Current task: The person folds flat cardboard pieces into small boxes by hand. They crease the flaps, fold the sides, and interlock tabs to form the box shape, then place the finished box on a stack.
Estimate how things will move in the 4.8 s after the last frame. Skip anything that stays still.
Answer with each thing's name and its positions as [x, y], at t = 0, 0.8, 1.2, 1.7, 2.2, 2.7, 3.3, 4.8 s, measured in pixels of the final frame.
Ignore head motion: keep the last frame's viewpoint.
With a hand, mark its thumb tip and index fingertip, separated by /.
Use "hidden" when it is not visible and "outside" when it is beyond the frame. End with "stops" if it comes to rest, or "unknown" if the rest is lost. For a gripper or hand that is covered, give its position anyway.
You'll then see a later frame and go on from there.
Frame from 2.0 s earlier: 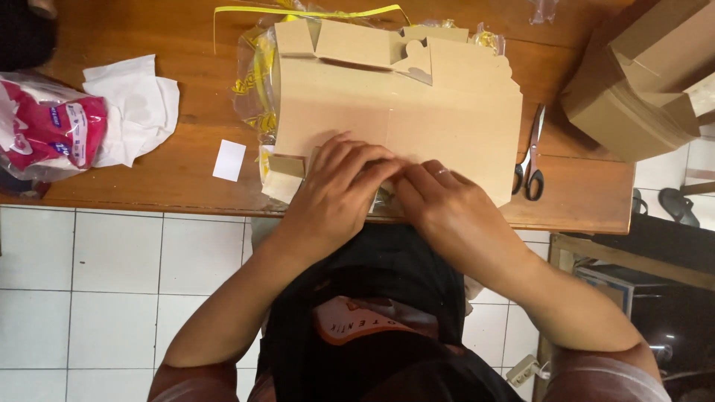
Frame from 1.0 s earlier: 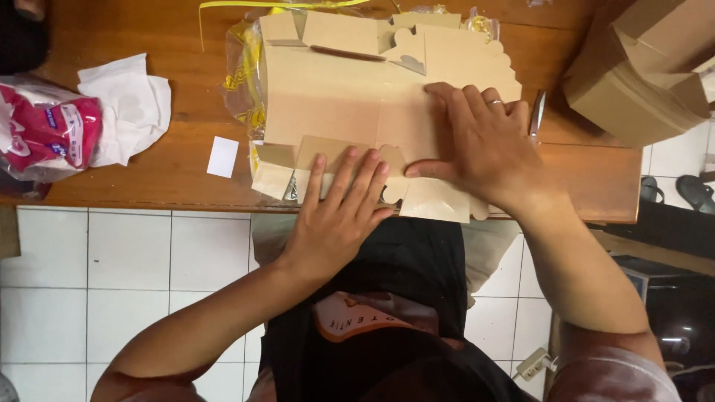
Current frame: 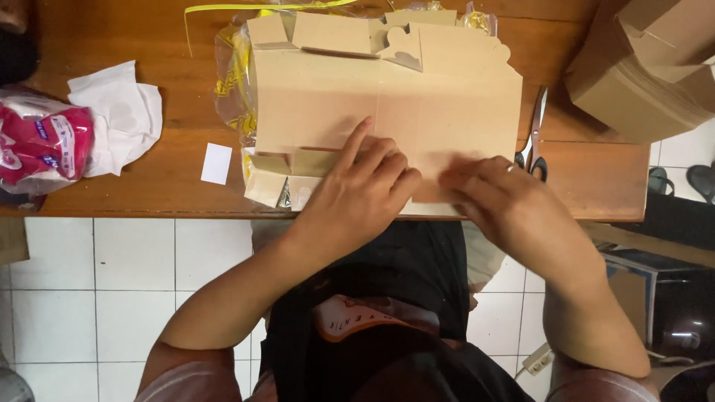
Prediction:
left hand: [391, 168]/[397, 181] [422, 174]/[430, 127] [418, 185]/[436, 150] [453, 194]/[438, 163] [460, 204]/[456, 165] [469, 202]/[457, 163] [471, 201]/[458, 162] [429, 139]/[454, 83]
right hand: [452, 203]/[444, 181] [458, 180]/[466, 145] [441, 178]/[476, 124] [452, 180]/[475, 128] [436, 67]/[455, 30] [438, 84]/[457, 20] [451, 65]/[458, 23] [480, 98]/[470, 70]

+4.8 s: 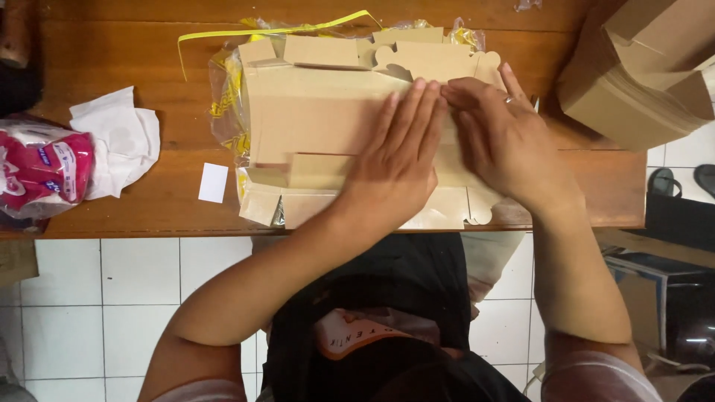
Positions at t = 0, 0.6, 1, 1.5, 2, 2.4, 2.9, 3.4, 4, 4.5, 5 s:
brown die-cut cardboard box blank: [375, 123] [376, 131] [374, 129] [375, 129] [374, 130] [373, 130] [371, 128] [372, 127] [369, 132] [372, 148] [375, 134]
left hand: [420, 154]/[441, 99] [433, 157]/[439, 104] [430, 161]/[436, 108] [442, 160]/[447, 106] [441, 161]/[446, 107] [441, 158]/[447, 108] [442, 158]/[446, 107] [441, 159]/[446, 108] [429, 150]/[434, 115] [436, 187]/[455, 170] [442, 185]/[441, 196]
right hand: [468, 113]/[457, 86] [462, 112]/[458, 75] [469, 145]/[477, 99] [499, 108]/[500, 75] [476, 103]/[510, 52] [494, 97]/[507, 71] [493, 90]/[485, 97] [474, 118]/[478, 99] [490, 154]/[485, 118] [469, 161]/[476, 131] [445, 252]/[467, 206]

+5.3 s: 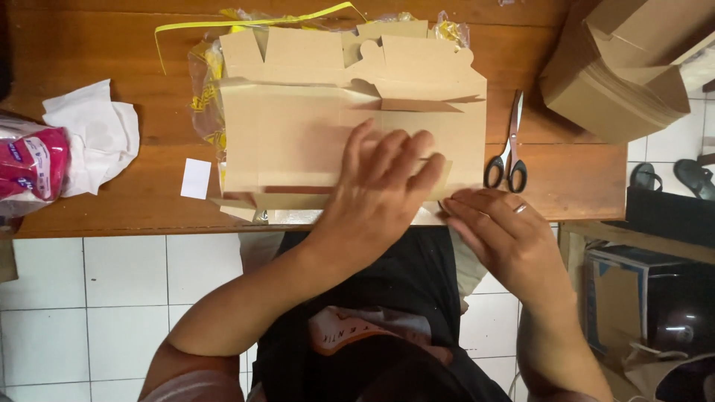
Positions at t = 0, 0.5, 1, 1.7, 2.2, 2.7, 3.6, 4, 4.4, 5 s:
brown die-cut cardboard box blank: [355, 140] [354, 140] [351, 140] [352, 140] [354, 145] [356, 145] [348, 160] [420, 111] [398, 115] [395, 128]
left hand: [409, 178]/[431, 157] [431, 227]/[439, 197] [428, 228]/[436, 198] [425, 225]/[436, 197] [432, 229]/[436, 201] [447, 239]/[447, 203] [439, 241]/[454, 211] [375, 224]/[378, 223] [355, 228]/[356, 196] [349, 228]/[360, 210]
right hand: [445, 219]/[448, 201] [453, 211]/[451, 199] [454, 202]/[452, 189] [452, 206]/[492, 166] [460, 203]/[470, 173] [470, 211]/[478, 182] [440, 135]/[439, 127] [522, 151]/[539, 126] [438, 241]/[442, 186] [442, 232]/[458, 192]

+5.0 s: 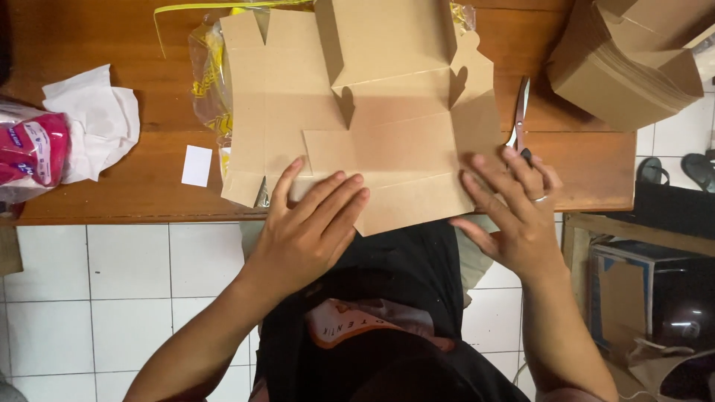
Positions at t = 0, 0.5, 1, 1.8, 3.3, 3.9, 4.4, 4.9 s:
brown die-cut cardboard box blank: [400, 112] [401, 100] [402, 97] [404, 93] [392, 131] [392, 127] [392, 119] [398, 89]
left hand: [353, 213]/[364, 195] [365, 199]/[367, 191] [362, 192]/[373, 190] [397, 196]/[414, 160] [282, 191]/[329, 173] [304, 175]/[343, 161] [341, 183]/[312, 182] [335, 152]/[308, 146]
right hand: [447, 219]/[464, 178] [465, 212]/[458, 173] [459, 212]/[449, 173] [417, 162]/[447, 101] [473, 227]/[473, 218] [454, 217]/[445, 161] [447, 170]/[455, 152] [444, 143]/[461, 149]

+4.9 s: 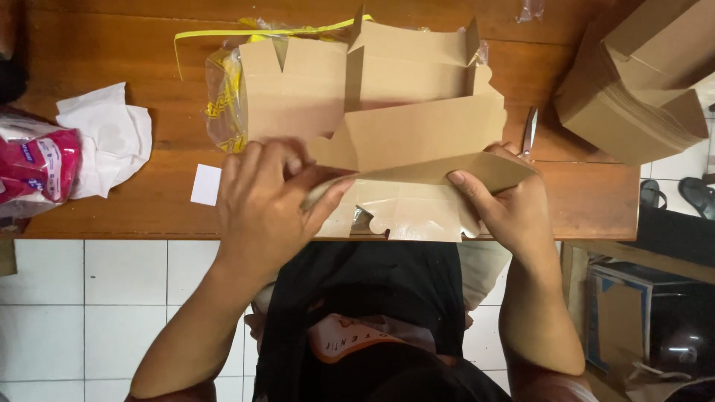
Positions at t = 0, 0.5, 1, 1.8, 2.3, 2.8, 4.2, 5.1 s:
left hand: [351, 182]/[323, 174] [371, 155]/[307, 119] [371, 174]/[410, 146] [388, 181]/[408, 144] [387, 169]/[354, 106] [361, 162]/[320, 79] [394, 176]/[376, 121] [370, 173]/[355, 128]
right hand: [455, 173]/[472, 178] [445, 165]/[484, 146] [455, 157]/[502, 125] [465, 124]/[514, 76] [445, 142]/[494, 76] [442, 144]/[483, 81] [443, 173]/[504, 105] [467, 175]/[527, 112]

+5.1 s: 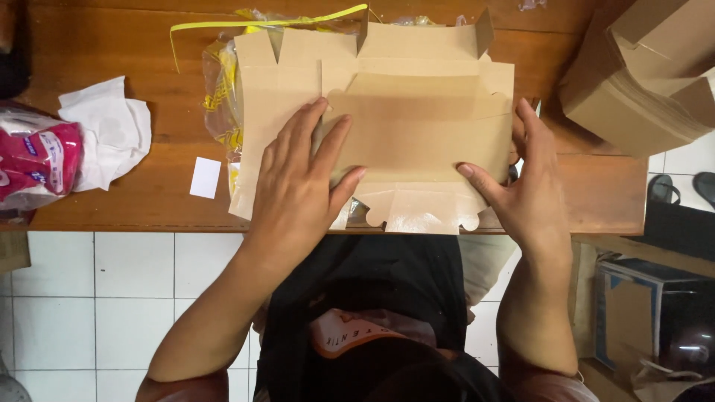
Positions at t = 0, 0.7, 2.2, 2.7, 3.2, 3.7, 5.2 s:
brown die-cut cardboard box blank: [417, 114] [418, 116] [412, 158] [419, 111] [420, 113] [421, 115] [418, 188]
left hand: [362, 168]/[346, 122] [365, 167]/[341, 116] [367, 226]/[368, 185] [377, 166]/[323, 117] [391, 207]/[415, 165] [375, 194]/[371, 173] [353, 153]/[315, 93]
right hand: [462, 170]/[523, 105] [468, 168]/[517, 118] [475, 212]/[473, 185] [459, 168]/[514, 138] [421, 180]/[440, 164] [477, 195]/[486, 166] [518, 134]/[526, 102]

